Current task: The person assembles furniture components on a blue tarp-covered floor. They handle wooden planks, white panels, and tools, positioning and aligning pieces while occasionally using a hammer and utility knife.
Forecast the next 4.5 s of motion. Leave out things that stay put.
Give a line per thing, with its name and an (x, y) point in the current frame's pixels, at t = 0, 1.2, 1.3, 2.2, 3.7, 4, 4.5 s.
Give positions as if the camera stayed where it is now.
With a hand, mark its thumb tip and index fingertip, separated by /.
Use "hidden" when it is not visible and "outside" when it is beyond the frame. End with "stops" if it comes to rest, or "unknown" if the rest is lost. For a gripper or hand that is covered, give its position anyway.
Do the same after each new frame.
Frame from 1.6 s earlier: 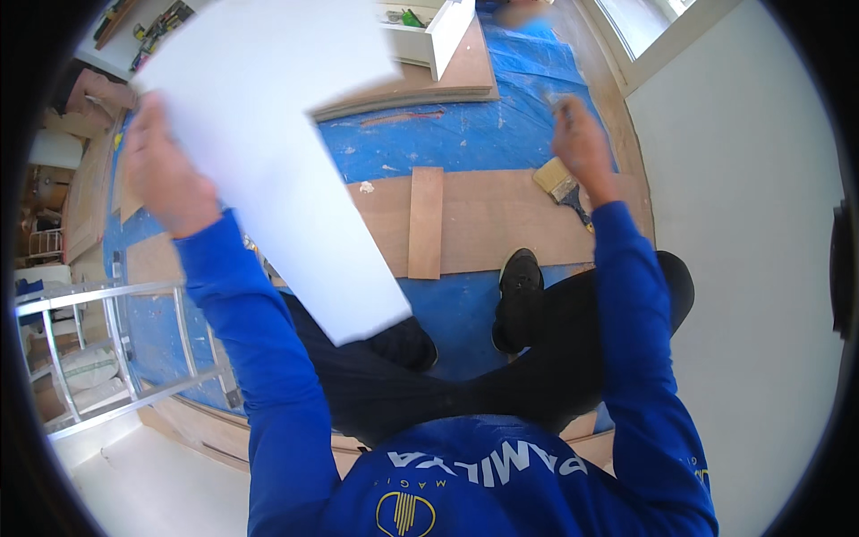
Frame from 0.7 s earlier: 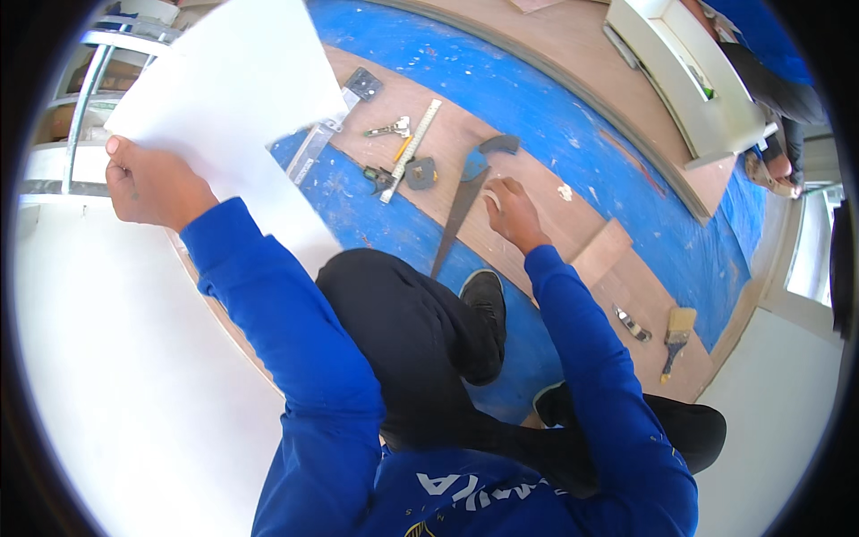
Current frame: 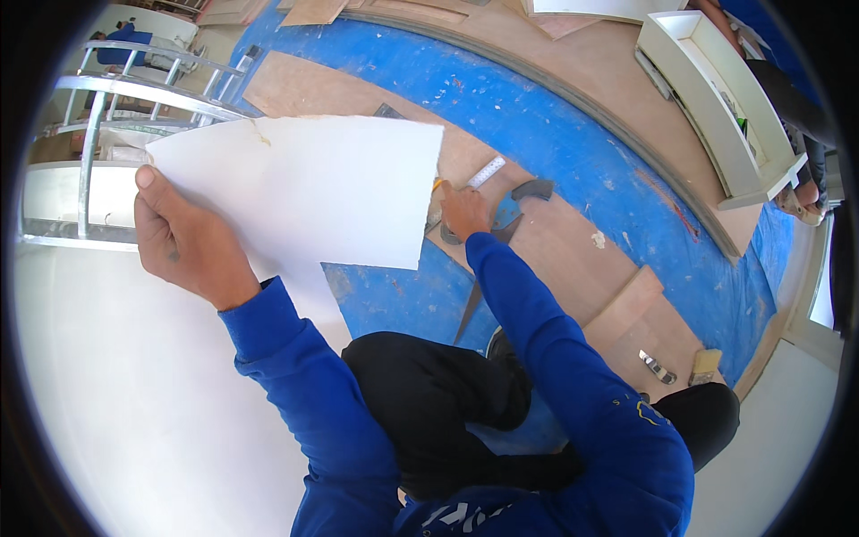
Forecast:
L-shaped white and grey laminate sheet: (302, 195) (364, 240) (385, 243) (610, 485) (615, 450) (615, 450) (612, 412)
metal combination square: (472, 183) (461, 209) (460, 201) hidden (724, 444) (680, 416) (599, 367)
short wooden plank: (623, 309) (623, 309) (623, 309) (623, 309) (604, 274) (578, 261) (588, 268)
left hand: (139, 169)/(186, 170) (253, 106)/(271, 99) (265, 91)/(281, 93) (561, 166)/(565, 167) (595, 270)/(600, 292) (569, 305)/(560, 308) (582, 340)/(567, 343)
right hand: (440, 203)/(446, 187) (474, 198)/(468, 188) (474, 197)/(470, 190) unknown

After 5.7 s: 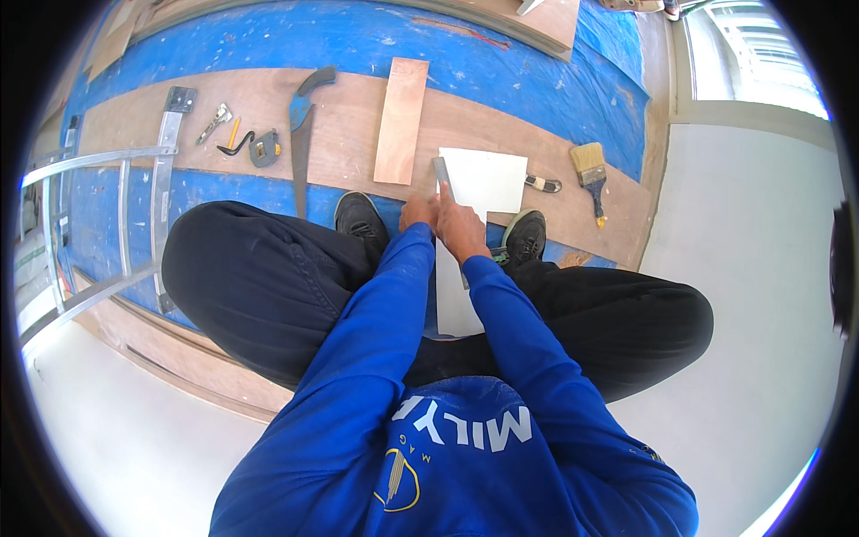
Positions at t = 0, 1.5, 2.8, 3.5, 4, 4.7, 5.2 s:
metal combination square: (446, 192) (452, 180) (448, 187) (446, 184) (447, 180) (446, 181) (468, 176)
right hand: (441, 204)/(446, 184) (443, 204)/(453, 180) (443, 205)/(450, 178) (439, 208)/(448, 181) (439, 205)/(449, 178) (441, 209)/(450, 180) (460, 176)/(465, 157)

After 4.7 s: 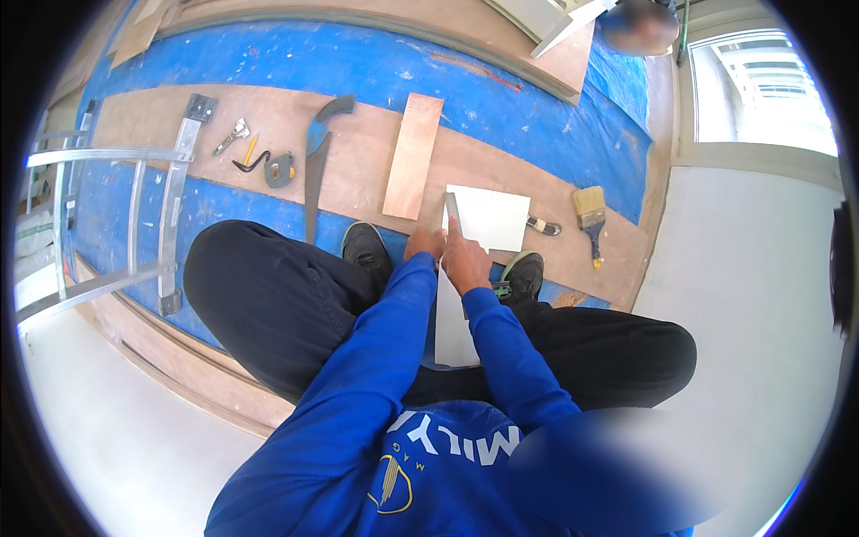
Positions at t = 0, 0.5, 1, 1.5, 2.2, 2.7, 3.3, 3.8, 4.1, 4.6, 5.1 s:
L-shaped white and grey laminate sheet: (474, 235) (474, 235) (474, 235) (474, 235) (423, 86) (482, 14) (616, 201) (544, 152) (580, 151) (618, 191) (515, 99)
metal combination square: (454, 219) (477, 219) (462, 219) (495, 202) (548, 210) (547, 254) stops
left hand: (444, 233)/(431, 241) (443, 230)/(433, 245) (445, 228)/(436, 245) (445, 230)/(438, 247) (381, 72)/(380, 73) (390, 5)/(371, 17) (498, 129)/(482, 123) (460, 113)/(437, 113) (479, 106)/(458, 125) (490, 127)/(473, 145) (435, 57)/(433, 78)
right hand: (446, 244)/(457, 216) (467, 214)/(473, 196) (451, 229)/(457, 208) (477, 203)/(486, 183) (507, 199)/(524, 191) (552, 175)/(552, 180) (650, 151)/(651, 143) (778, 159)/(760, 171) (771, 154)/(755, 148) (660, 140)/(667, 130) (713, 125)/(704, 116)

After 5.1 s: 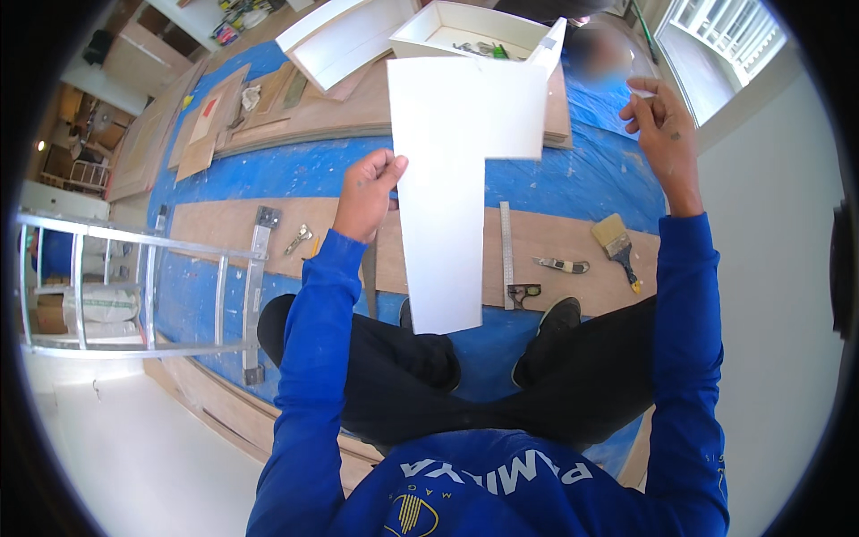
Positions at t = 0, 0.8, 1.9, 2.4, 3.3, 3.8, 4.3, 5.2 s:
L-shaped white and grey laminate sheet: (446, 168) (463, 182) (362, 229) (364, 209) (442, 240) (441, 257) (455, 241) (437, 243)
short wooden plank: (450, 232) (450, 232) (477, 235) (479, 258) (535, 223) (462, 230) (558, 176) (471, 160)
left hand: (406, 157)/(412, 170) (397, 155)/(375, 153) (343, 228)/(333, 222) (351, 210)/(338, 202) (430, 251)/(419, 247) (432, 269)/(425, 263) (433, 252)/(424, 249) (432, 270)/(431, 276)
right hand: (629, 99)/(622, 97) (484, 187)/(479, 184) (484, 271)/(504, 232) (479, 295)/(498, 263) (534, 269)/(550, 236) (482, 274)/(493, 239) (547, 213)/(579, 180) (490, 205)/(498, 172)

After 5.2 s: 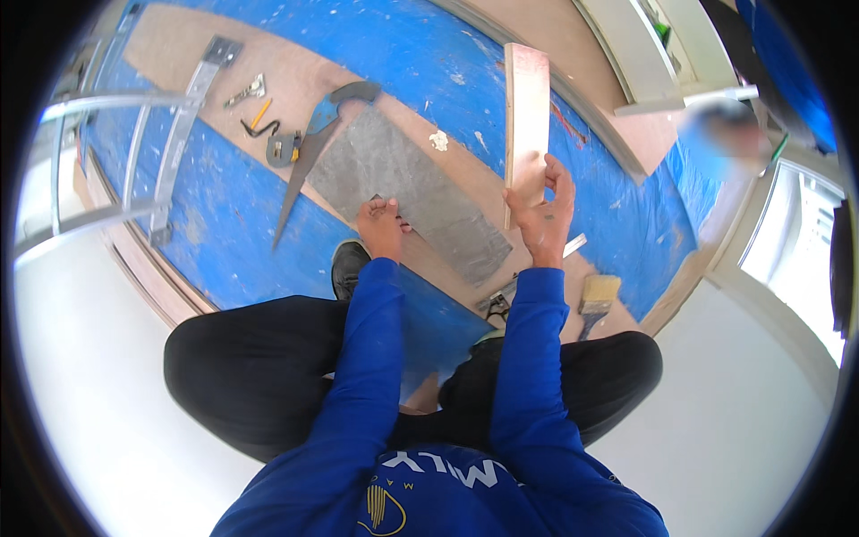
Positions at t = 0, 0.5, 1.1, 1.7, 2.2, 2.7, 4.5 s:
L-shaped white and grey laminate sheet: (413, 181) (401, 203) (410, 227) stops
short wooden plank: (528, 132) (422, 159) (414, 180) (425, 188) stops
left hand: (391, 201)/(387, 204) (416, 216)/(416, 228) (403, 187)/(365, 172) (396, 183)/(372, 126) (406, 187)/(428, 146) (405, 184)/(424, 149) (406, 189)/(425, 141)
right hand: (506, 193)/(546, 159) (448, 214)/(452, 175) (443, 236)/(440, 199) (445, 228)/(474, 197) (443, 227)/(477, 195) (444, 225)/(472, 192) (442, 220)/(465, 193)

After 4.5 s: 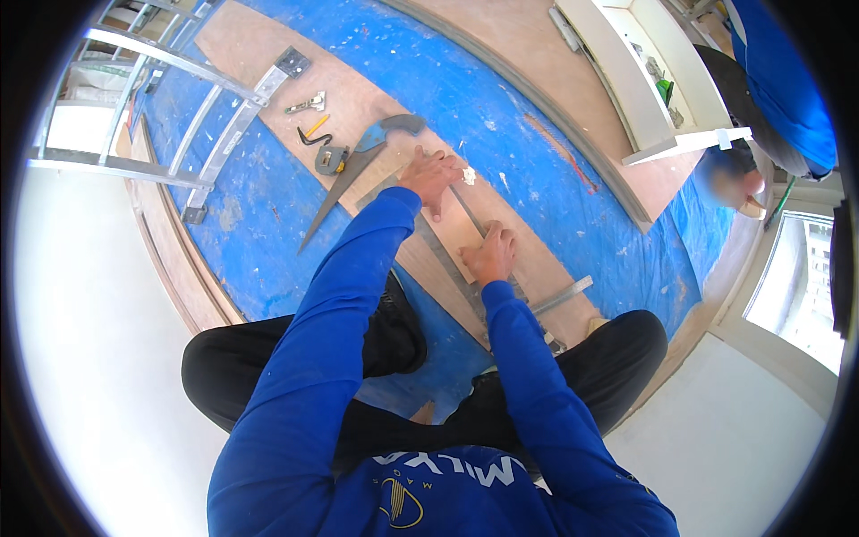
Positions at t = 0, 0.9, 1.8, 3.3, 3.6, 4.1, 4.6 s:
L-shaped white and grey laminate sheet: (429, 239) (429, 239) (504, 206) (457, 199) stops
short wooden plank: (452, 224) (444, 238) (456, 204) (444, 227) stops
left hand: (434, 216)/(456, 177) (425, 222)/(445, 186) (464, 239)/(464, 215) (356, 185)/(344, 177) (353, 187)/(347, 187) (308, 151)/(306, 154) (339, 203)/(322, 189)
right hand: (462, 251)/(485, 229) (459, 256)/(480, 239) (541, 155)/(553, 136) (471, 279)/(486, 247) stops

